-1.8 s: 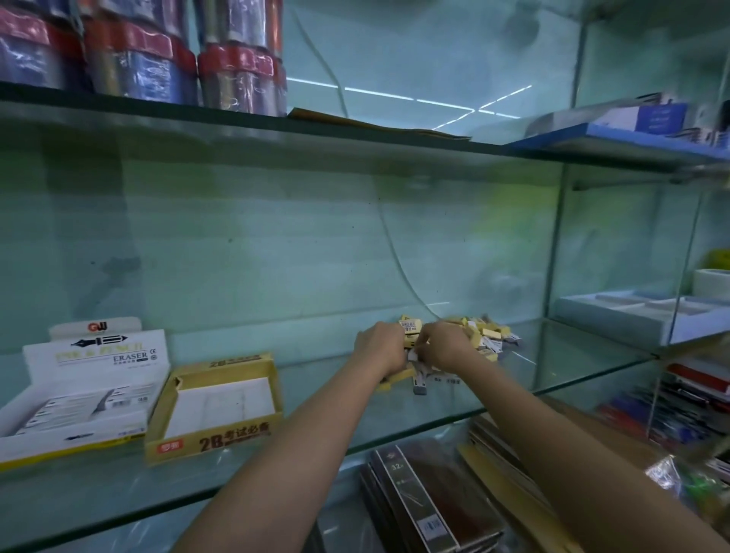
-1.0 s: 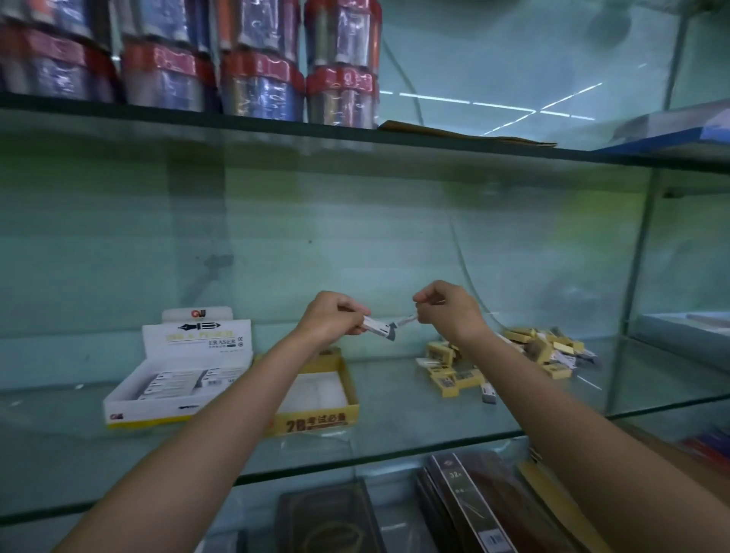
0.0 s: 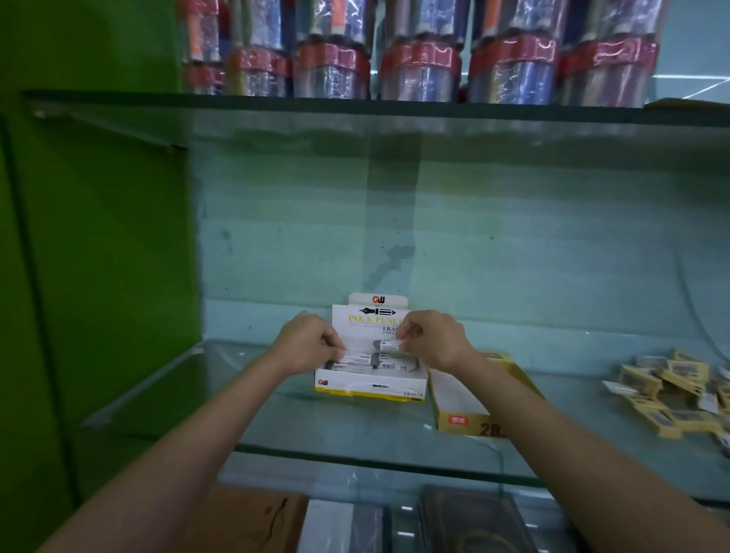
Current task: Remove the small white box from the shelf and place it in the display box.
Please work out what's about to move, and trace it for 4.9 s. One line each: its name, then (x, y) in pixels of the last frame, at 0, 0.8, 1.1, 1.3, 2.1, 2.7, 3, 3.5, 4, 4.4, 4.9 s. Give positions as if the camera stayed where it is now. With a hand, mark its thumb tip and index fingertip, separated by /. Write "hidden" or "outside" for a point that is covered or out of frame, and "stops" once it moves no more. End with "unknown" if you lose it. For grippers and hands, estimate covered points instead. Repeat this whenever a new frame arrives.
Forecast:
white eraser with grey tip: (355, 359) (359, 353) (357, 351) (356, 349) (363, 334) (375, 333) (394, 369) (392, 370) hidden hidden hidden
white eraser with grey tip: (388, 345) (394, 353) (390, 352) (389, 357) (391, 361) hidden hidden hidden hidden hidden hidden
left hand: (340, 353)/(344, 351) (353, 356)/(353, 347) (349, 355)/(352, 346) (351, 354)/(352, 346) (356, 341)/(365, 325) (367, 309)/(361, 329) (348, 301)/(347, 323) (345, 316)/(337, 329) (467, 320)/(457, 324) (619, 354)/(608, 357) (728, 386)/(691, 386)
right hand: (405, 343)/(396, 339) (403, 334)/(392, 339) (399, 345)/(400, 342) (398, 345)/(396, 345) (388, 340)/(381, 346) (372, 342)/(381, 333) (399, 367)/(401, 362) (396, 360)/(393, 364) (498, 338)/(476, 335) (669, 368)/(635, 361) outside

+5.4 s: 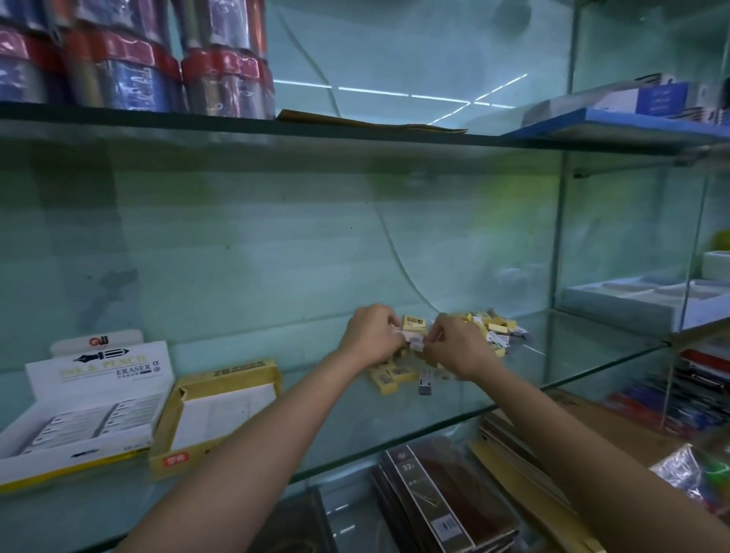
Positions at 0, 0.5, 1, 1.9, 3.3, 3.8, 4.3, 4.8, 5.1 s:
white eraser with grey tip: (408, 336) (310, 321) (154, 343) (70, 431) (70, 431) (70, 431) (82, 405) (127, 411) (123, 412)
white eraser with grey tip: (419, 347) (342, 330) (204, 349) (125, 401) (114, 404) (61, 414) (52, 417) stops
left hand: (398, 333)/(398, 326) (291, 331)/(296, 322) (147, 353)/(159, 349) (58, 390)/(80, 384) (5, 392)/(39, 386) (4, 398)/(46, 393) (17, 391)/(58, 389) (16, 402)/(52, 399) (11, 405)/(54, 402)
right hand: (424, 342)/(429, 338) (351, 338)/(344, 326) (215, 353)/(208, 344) (146, 382)/(134, 384) (145, 382)/(130, 391) (89, 387)/(84, 398) (93, 389)/(80, 377) (136, 401)/(132, 400) (140, 405)/(131, 397)

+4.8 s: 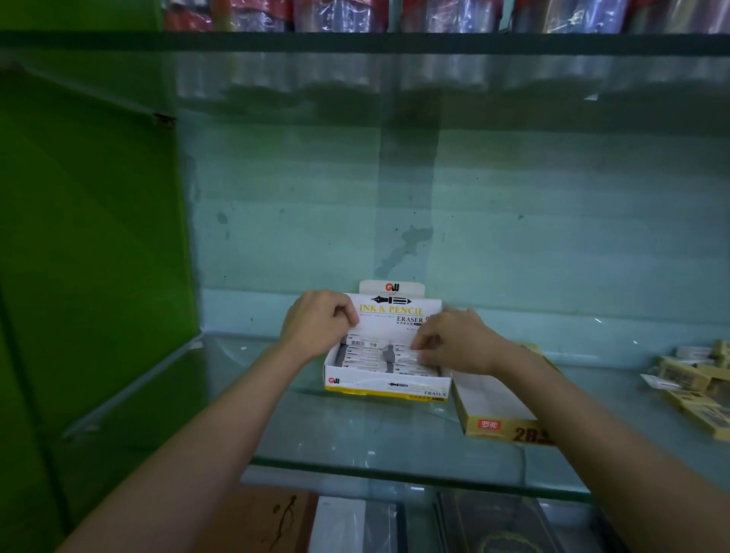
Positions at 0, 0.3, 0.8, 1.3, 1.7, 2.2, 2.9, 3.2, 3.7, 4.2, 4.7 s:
white eraser with grey tip: (405, 355) (405, 356) (404, 343) (401, 331) (400, 331) (416, 346) stops
white eraser with grey tip: (367, 343) (367, 343) (367, 343) (367, 343) (367, 343) (367, 343) (372, 344) (372, 344) (387, 327) (389, 326) (376, 343)
left hand: (334, 322)/(357, 327) (333, 323)/(361, 331) (392, 344)/(388, 334) (388, 340)/(391, 326) (382, 338)/(387, 328) (331, 315)/(342, 322) (345, 338)/(359, 335) (350, 342)/(361, 335) (372, 333)/(378, 322) (377, 331)/(382, 321) (358, 337)/(364, 333)
right hand: (416, 349)/(409, 346) (420, 353)/(413, 344) (414, 346)/(402, 330) (408, 340)/(401, 321) (405, 337)/(400, 321) (424, 334)/(417, 328) (435, 338)/(419, 335) (429, 332)/(414, 333) (411, 335)/(400, 319) (403, 335)/(394, 318) (437, 330)/(426, 337)

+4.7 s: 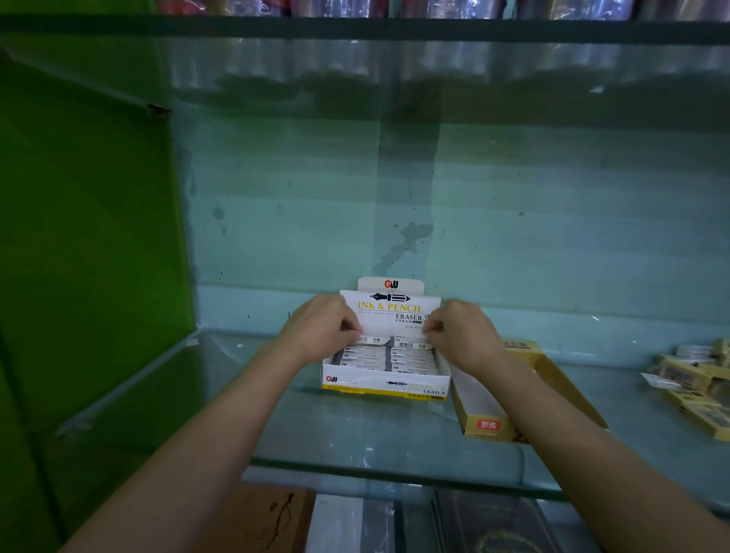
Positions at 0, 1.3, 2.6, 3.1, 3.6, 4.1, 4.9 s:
white eraser with grey tip: hidden hidden (632, 353) (493, 331) (383, 361) (403, 360) (389, 354)
white eraser with grey tip: hidden hidden (697, 365) (518, 327) (411, 340) (410, 345) hidden
left hand: (356, 335)/(362, 331) (548, 329)/(533, 326) (615, 344)/(627, 332) (488, 335)/(492, 321) (366, 360)/(376, 352) (366, 312)/(380, 311) (350, 319)/(366, 316)
right hand: (436, 327)/(425, 335) (558, 325)/(549, 327) (707, 362)/(705, 334) (532, 338)/(520, 317) (424, 341)/(407, 328) (428, 327)/(411, 326) (408, 353)/(406, 347)

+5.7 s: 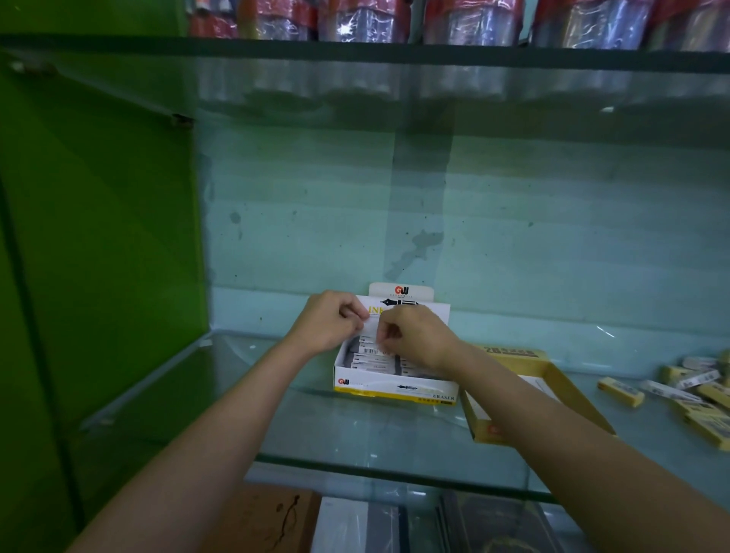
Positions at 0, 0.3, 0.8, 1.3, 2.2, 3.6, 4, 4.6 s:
white eraser with grey tip: hidden hidden (396, 341) (410, 351) (383, 338) hidden hidden hidden
white eraser with grey tip: hidden hidden hidden hidden hidden hidden (680, 397) (571, 348)
left hand: (351, 324)/(368, 322) (350, 322)/(367, 320) (355, 320)/(372, 320) (355, 325)/(370, 321) (372, 324)/(385, 325) (677, 388)/(674, 382) (658, 386)/(647, 382) (541, 343)/(552, 337)
right hand: (389, 340)/(381, 341) (377, 365)/(362, 370) (392, 339)/(378, 312) (414, 351)/(414, 344) (383, 348)/(380, 353) (714, 378)/(691, 361) (692, 385)/(688, 363) (620, 348)/(624, 343)

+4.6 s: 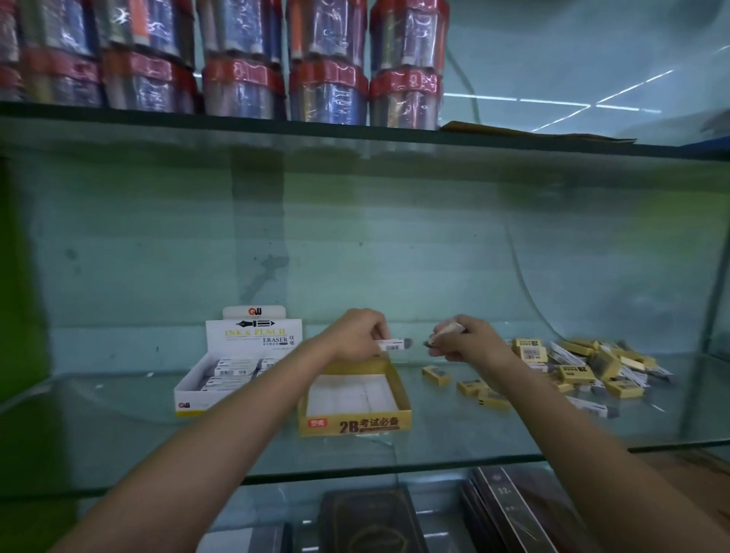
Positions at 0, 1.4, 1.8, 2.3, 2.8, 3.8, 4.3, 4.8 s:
white eraser with grey tip: (394, 344) (239, 383) (239, 383) (239, 383) (223, 385) (245, 382) (249, 354) (257, 382)
white eraser with grey tip: (445, 333) (270, 369) (272, 368) (268, 359) hidden hidden hidden (252, 365)
left hand: (376, 344)/(387, 337) (228, 341)/(242, 339) (228, 345)/(243, 344) (224, 348)/(241, 348) (214, 339)/(230, 335) (222, 347)/(236, 345) stops
right hand: (433, 340)/(435, 335) (281, 361)/(268, 361) (276, 369)/(267, 360) (276, 355)/(271, 348) (239, 386)/(228, 388) (255, 368)/(244, 367) (248, 365)/(238, 346) (276, 381)/(262, 379)

